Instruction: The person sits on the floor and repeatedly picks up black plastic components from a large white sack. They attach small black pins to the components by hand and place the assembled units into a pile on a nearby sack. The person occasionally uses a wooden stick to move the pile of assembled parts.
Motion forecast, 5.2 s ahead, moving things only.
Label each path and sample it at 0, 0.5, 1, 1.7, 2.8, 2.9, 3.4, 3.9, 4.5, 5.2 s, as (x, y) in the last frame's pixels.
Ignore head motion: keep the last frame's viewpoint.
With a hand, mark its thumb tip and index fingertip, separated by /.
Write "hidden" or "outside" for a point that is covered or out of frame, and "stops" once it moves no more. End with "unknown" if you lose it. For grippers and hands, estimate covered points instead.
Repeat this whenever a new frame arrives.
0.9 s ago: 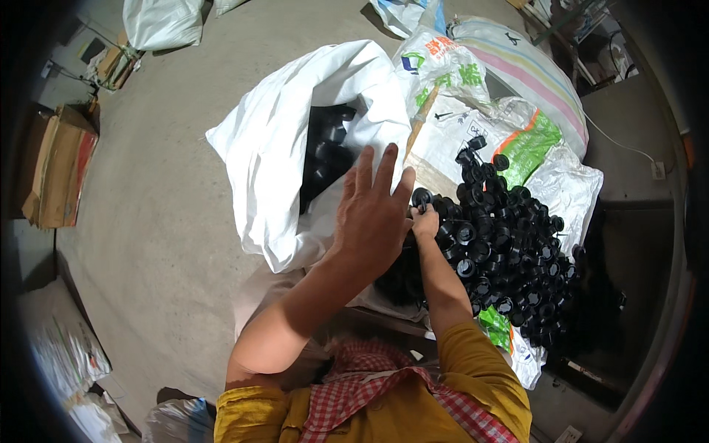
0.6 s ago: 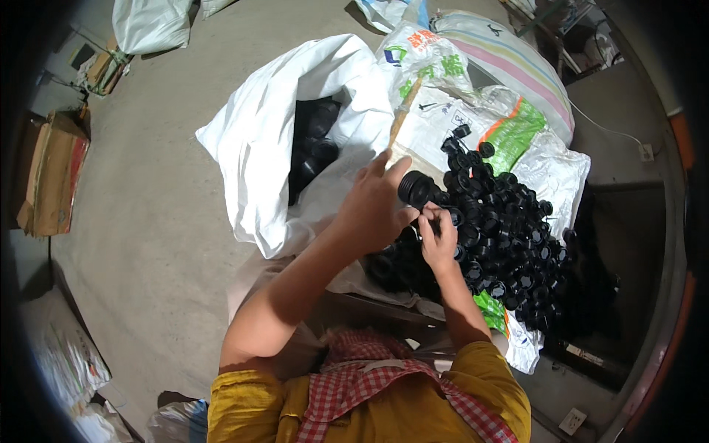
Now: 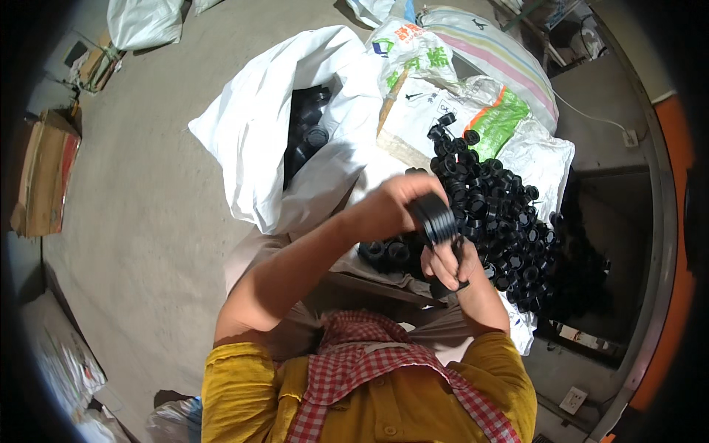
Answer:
stack of black plastic caps: (432, 218) (409, 176) (410, 167) hidden hidden hidden hidden hidden hidden hidden
stack of black plastic caps: hidden hidden hidden hidden (409, 201) (406, 203) (432, 214) (427, 238) (329, 126) hidden
small bunch of black plastic caps: hidden hidden hidden hidden (445, 172) (434, 206) (458, 258) (455, 271) (462, 311) (415, 178)
left hand: (433, 224)/(441, 214) (402, 200)/(415, 175) (396, 195)/(400, 176) (354, 144)/(368, 113) (399, 197)/(408, 168) (400, 196)/(402, 178) (433, 217)/(438, 204) (424, 229)/(430, 223) (345, 131)/(356, 125) (349, 140)/(356, 109)
right hand: (472, 282)/(456, 270) (417, 167)/(420, 169) (394, 162)/(397, 166) (391, 197)/(398, 200) (444, 206)/(437, 199) (440, 208)/(436, 200) (456, 229)/(447, 214) (445, 248)/(450, 230) (457, 297)/(454, 285) (411, 175)/(414, 169)

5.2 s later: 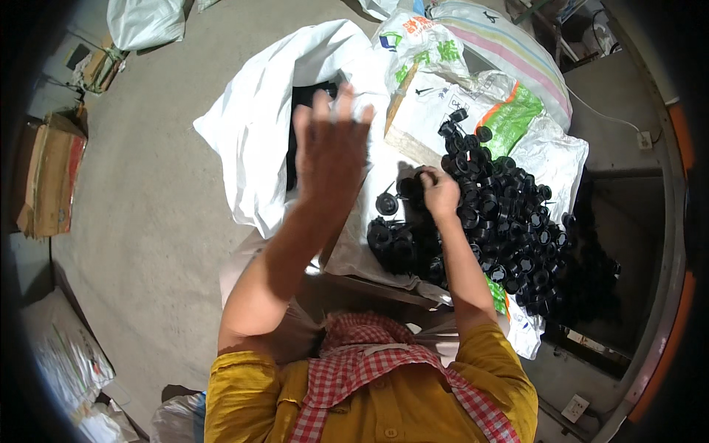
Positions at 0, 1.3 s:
small bunch of black plastic caps: (427, 177) (447, 226)
left hand: (356, 141)/(362, 109) (408, 223)/(420, 219)
right hand: (423, 175)/(426, 168) (426, 244)/(435, 231)

